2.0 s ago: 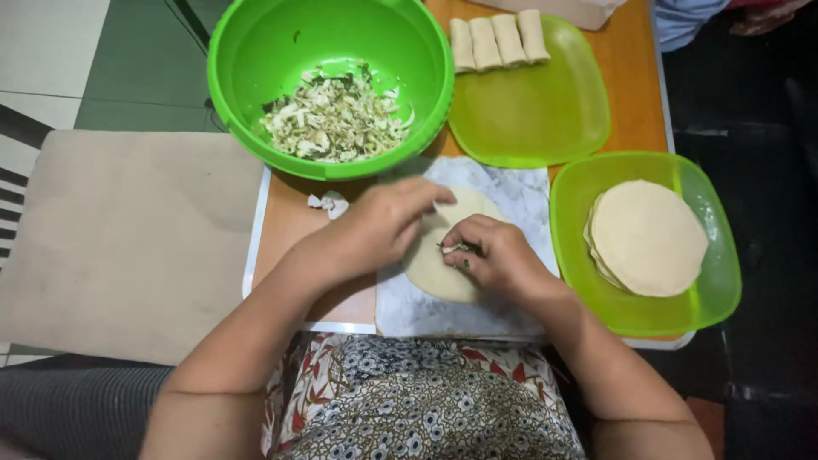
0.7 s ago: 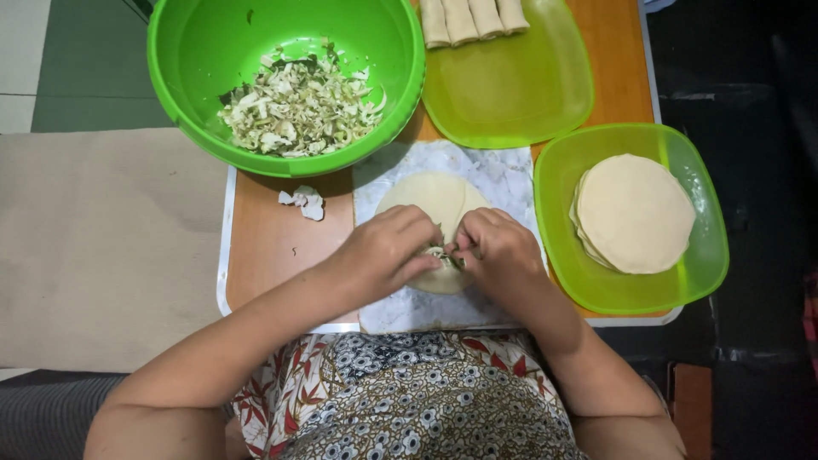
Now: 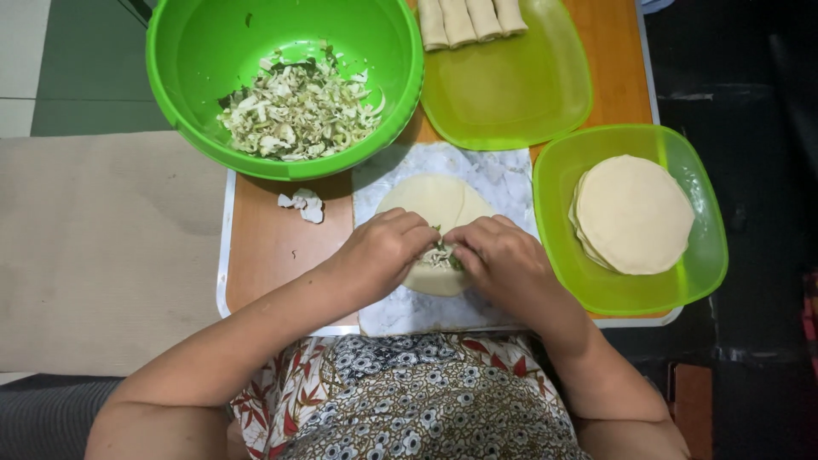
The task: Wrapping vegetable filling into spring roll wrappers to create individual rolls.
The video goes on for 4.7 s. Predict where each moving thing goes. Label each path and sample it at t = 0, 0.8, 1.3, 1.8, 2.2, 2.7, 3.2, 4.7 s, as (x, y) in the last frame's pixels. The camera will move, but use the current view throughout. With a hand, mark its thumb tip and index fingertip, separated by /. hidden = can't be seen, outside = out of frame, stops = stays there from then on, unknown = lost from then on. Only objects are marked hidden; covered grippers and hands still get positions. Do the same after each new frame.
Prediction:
left hand: (420, 250)/(433, 240) (429, 278)/(429, 263) (421, 306)/(425, 302) (420, 250)/(435, 239) (420, 302)/(437, 257) (431, 239)/(438, 227) (434, 264)/(454, 250) (450, 232)/(470, 198)
right hand: (457, 252)/(454, 240) (463, 244)/(454, 239) (451, 273)/(450, 237) (449, 289)/(454, 277) (444, 296)/(446, 290) (457, 242)/(455, 233) (462, 245)/(461, 240) (462, 269)/(455, 244)

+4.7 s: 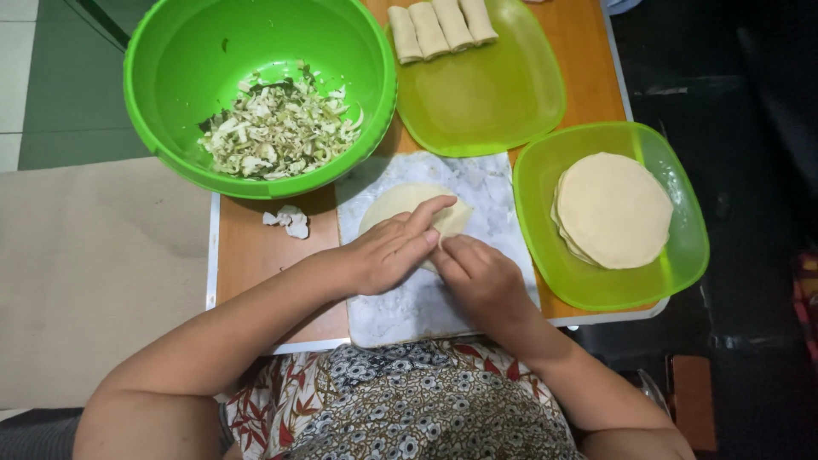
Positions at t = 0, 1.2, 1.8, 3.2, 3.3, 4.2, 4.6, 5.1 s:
left hand: (431, 233)/(449, 198) (426, 307)/(438, 264) (426, 306)/(430, 265) (419, 297)/(424, 251) (416, 296)/(425, 252) (422, 305)/(427, 255) stops
right hand: (446, 269)/(437, 244) (451, 263)/(446, 220) (429, 231)/(421, 222) (412, 222)/(411, 212) (417, 226)/(414, 214) (427, 231)/(412, 217) (430, 234)/(430, 221) (449, 232)/(434, 212)

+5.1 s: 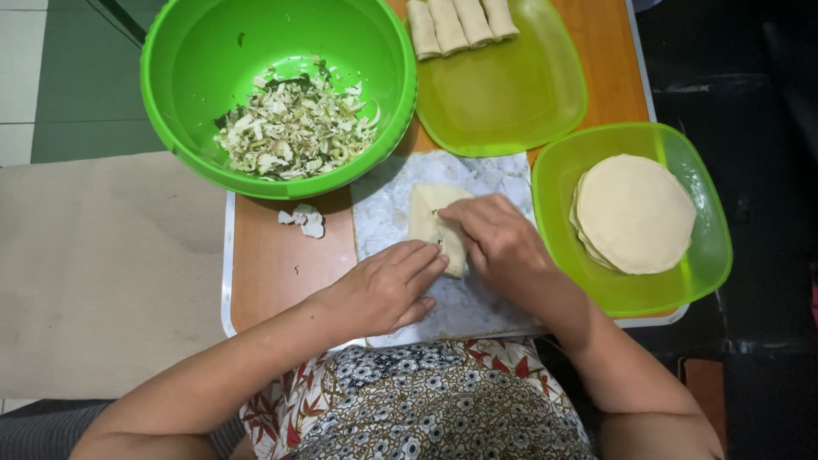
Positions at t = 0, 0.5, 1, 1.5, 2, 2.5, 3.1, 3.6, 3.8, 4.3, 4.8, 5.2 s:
round dough wrapper / spring roll: (436, 229) (443, 226) (444, 225) (447, 229) (448, 229) (450, 225) (445, 226) (451, 213) (449, 213) (451, 218) (447, 204) (437, 190)
left hand: (429, 305)/(441, 258) (432, 271)/(438, 233) (438, 262)/(447, 235) (423, 266)/(446, 250) (430, 287)/(435, 261) (436, 259)/(446, 235) (434, 229)/(439, 217) (427, 247)/(447, 231) (422, 248)/(438, 232) (435, 249)/(445, 223) (432, 190)/(434, 185) (438, 208)/(437, 177)
right hand: (460, 235)/(445, 216) (450, 249)/(447, 224) (449, 249)/(446, 219) (446, 254)/(446, 243) (451, 263)/(448, 254) (454, 267)/(435, 231) (458, 228)/(457, 214) (471, 259)/(454, 236) (458, 255)/(450, 232) (462, 237)/(456, 222) (457, 189)/(463, 188) (436, 203)/(444, 183)

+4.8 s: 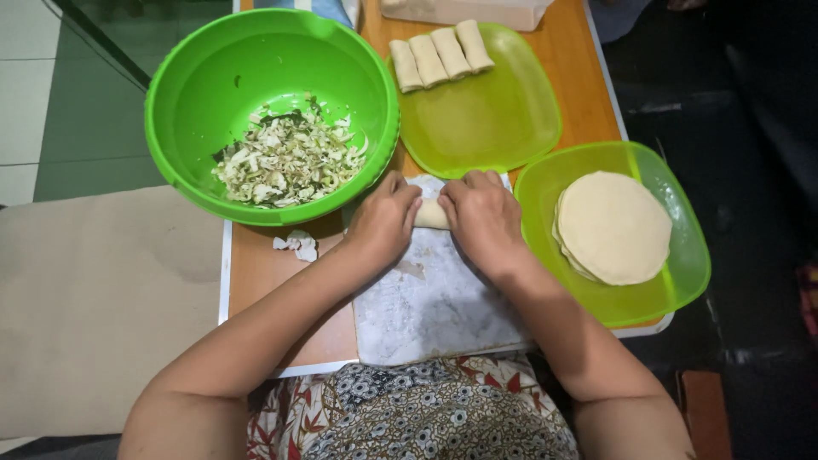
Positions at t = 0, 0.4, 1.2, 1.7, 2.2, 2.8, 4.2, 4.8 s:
round dough wrapper / spring roll: (432, 215) (423, 201) (428, 205) (426, 211) (425, 212) (422, 210) (523, 42) (501, 52)
left hand: (417, 202)/(419, 198) (423, 218)/(421, 189) (395, 192)/(416, 187) (404, 212)/(414, 192) (403, 214)/(413, 193) (396, 207)/(412, 189) (380, 190)/(406, 189) (378, 187)/(401, 187)
right hand: (440, 200)/(446, 199) (420, 213)/(427, 194) (436, 212)/(434, 190) (441, 204)/(430, 191) (436, 213)/(430, 189) (442, 201)/(433, 183) (525, 38)/(532, 37) (504, 48)/(511, 47)

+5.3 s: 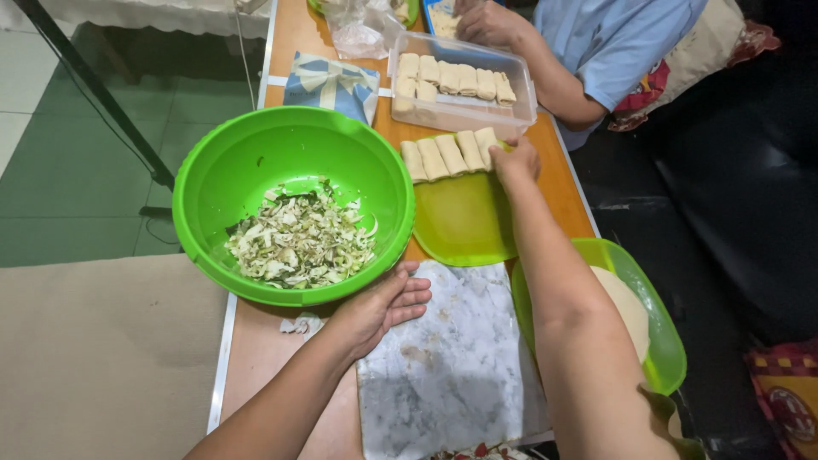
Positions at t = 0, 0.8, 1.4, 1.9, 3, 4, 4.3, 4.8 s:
round dough wrapper: (624, 313) (624, 313) (624, 313) (613, 329) (617, 335) (624, 339) (618, 336) (614, 342)
left hand: (401, 270)/(416, 268) (425, 312)/(436, 296) (575, 316)/(586, 307) (620, 284)/(624, 276) (634, 284)/(629, 280) (660, 302)/(660, 274) (617, 294)/(617, 288) (580, 306)/(597, 302)
right hand: (492, 148)/(505, 146) (662, 262)/(656, 240) (684, 304)/(680, 295) (660, 300)/(664, 293) (665, 298)/(668, 289) (649, 299)/(655, 286) (649, 301)/(649, 291) (647, 338)/(645, 326)

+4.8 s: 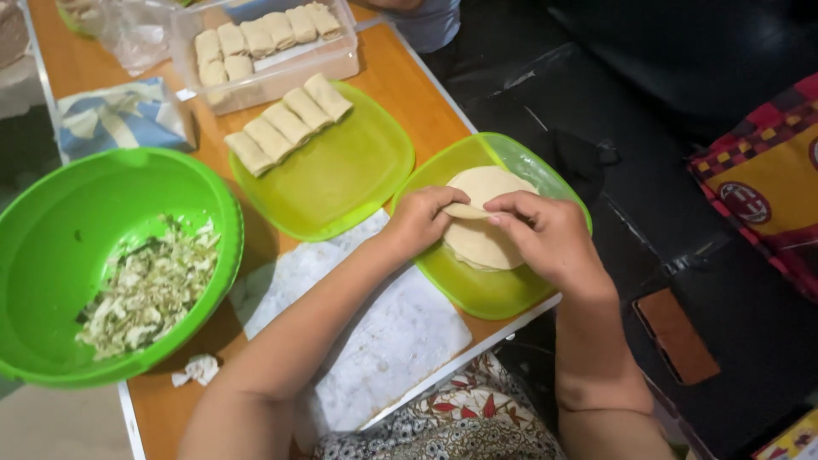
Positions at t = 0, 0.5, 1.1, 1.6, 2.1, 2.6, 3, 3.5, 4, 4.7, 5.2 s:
round dough wrapper: (483, 233) (428, 314) (322, 318) (351, 317) (341, 313) (348, 317) (337, 291) (354, 300) (337, 319) (357, 320) (358, 316)
left hand: (451, 211)/(464, 200) (356, 302)/(367, 286) (315, 415)/(301, 372) (305, 302)/(296, 300) (285, 297)/(279, 275) (300, 310)/(274, 288) (363, 343)/(300, 308) (288, 355)/(285, 329) (315, 410)/(304, 356) (307, 311)/(296, 306) (294, 299)/(292, 274)
right hand: (492, 218)/(491, 206) (430, 274)/(422, 257) (391, 287)/(370, 293) (332, 298)/(330, 273) (327, 285)/(314, 265) (333, 277)/(318, 266) (325, 269)/(317, 261) (374, 272)/(361, 254) (385, 311)/(372, 287) (335, 284)/(343, 271) (349, 270)/(339, 250)

